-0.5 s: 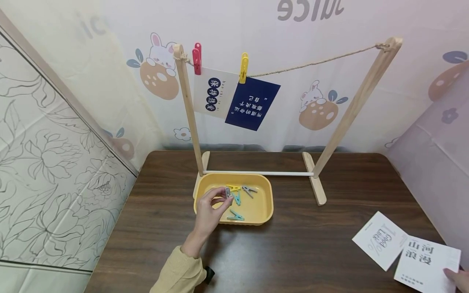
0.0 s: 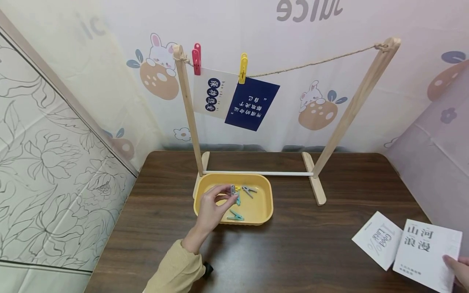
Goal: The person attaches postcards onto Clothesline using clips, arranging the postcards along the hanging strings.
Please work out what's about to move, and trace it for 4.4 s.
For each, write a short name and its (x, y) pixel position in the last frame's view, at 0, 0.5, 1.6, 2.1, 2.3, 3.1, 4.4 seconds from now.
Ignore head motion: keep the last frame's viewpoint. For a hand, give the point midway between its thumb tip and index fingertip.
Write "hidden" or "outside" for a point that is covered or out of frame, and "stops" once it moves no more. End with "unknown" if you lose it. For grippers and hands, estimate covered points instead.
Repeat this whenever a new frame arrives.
gray clothespin: (233, 190) (238, 186) (255, 169) (261, 153) (261, 147) (270, 121) (281, 70)
white postcard with large Chinese characters: hidden (397, 229) (339, 186) (323, 171) (319, 167) (311, 143) (301, 116)
left hand: (243, 193) (246, 188) (263, 168) (269, 151) (270, 144) (280, 117) (294, 62)

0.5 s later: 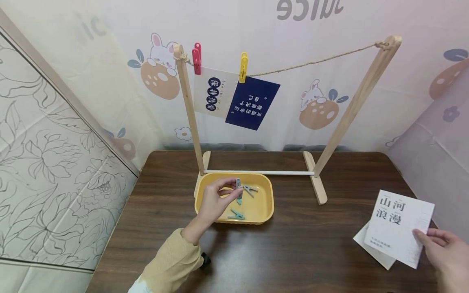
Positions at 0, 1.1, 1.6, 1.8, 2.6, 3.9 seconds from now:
gray clothespin: (238, 185) (255, 168) (261, 152) (261, 146) (270, 120) (281, 69)
white postcard with large Chinese characters: (399, 229) (340, 185) (323, 170) (320, 167) (312, 142) (302, 115)
left hand: (247, 188) (263, 167) (269, 150) (270, 143) (280, 116) (294, 61)
right hand: (430, 234) (364, 190) (347, 176) (343, 171) (335, 149) (323, 122)

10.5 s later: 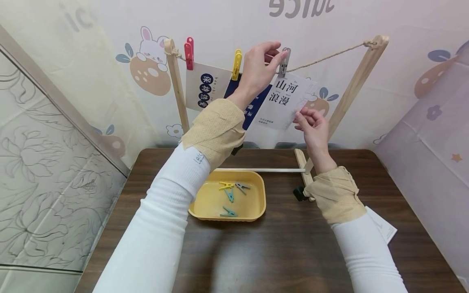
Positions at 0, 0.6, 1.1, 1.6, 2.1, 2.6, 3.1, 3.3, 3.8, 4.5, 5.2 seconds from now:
left hand: (292, 48) (287, 50) (287, 73) (270, 102) (254, 136) (248, 161) (238, 177) (237, 181) (232, 184) (230, 186) (228, 187)
right hand: (306, 112) (307, 119) (305, 133) (296, 151) (286, 170) (279, 184) (274, 189) (272, 192) (271, 195) stops

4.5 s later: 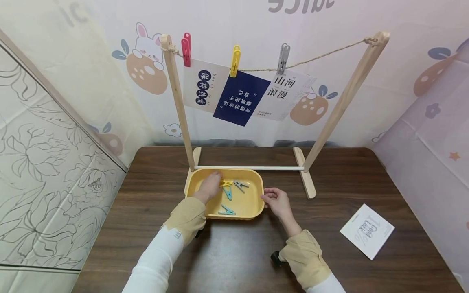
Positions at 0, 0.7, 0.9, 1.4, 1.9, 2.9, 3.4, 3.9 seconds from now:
yellow clothespin: (226, 183) (226, 183) (226, 183) (223, 184) (221, 183) (230, 184) (233, 188) (231, 191)
left hand: (228, 185) (227, 186) (225, 189) (225, 190) (227, 185) (235, 186) (236, 191) (236, 193)
right hand: (270, 195) (270, 195) (270, 195) (270, 195) (270, 195) (293, 196) (324, 203) (351, 212)

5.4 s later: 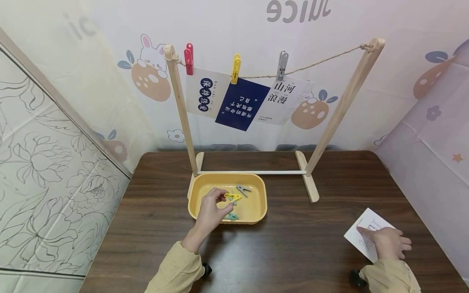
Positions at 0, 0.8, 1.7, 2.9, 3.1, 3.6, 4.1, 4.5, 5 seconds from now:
yellow clothespin: (233, 197) (234, 199) (235, 200) (234, 201) (236, 200) (241, 197) (248, 192) (256, 185) (270, 165)
white Good Luck postcard: (372, 234) (372, 236) (367, 236) (353, 232) (351, 232) (339, 216) (335, 203) (332, 191) (333, 171)
left hand: (238, 200) (239, 202) (240, 204) (240, 204) (242, 203) (247, 200) (255, 193) (264, 185) (277, 165)
right hand: (390, 235) (390, 242) (387, 244) unknown

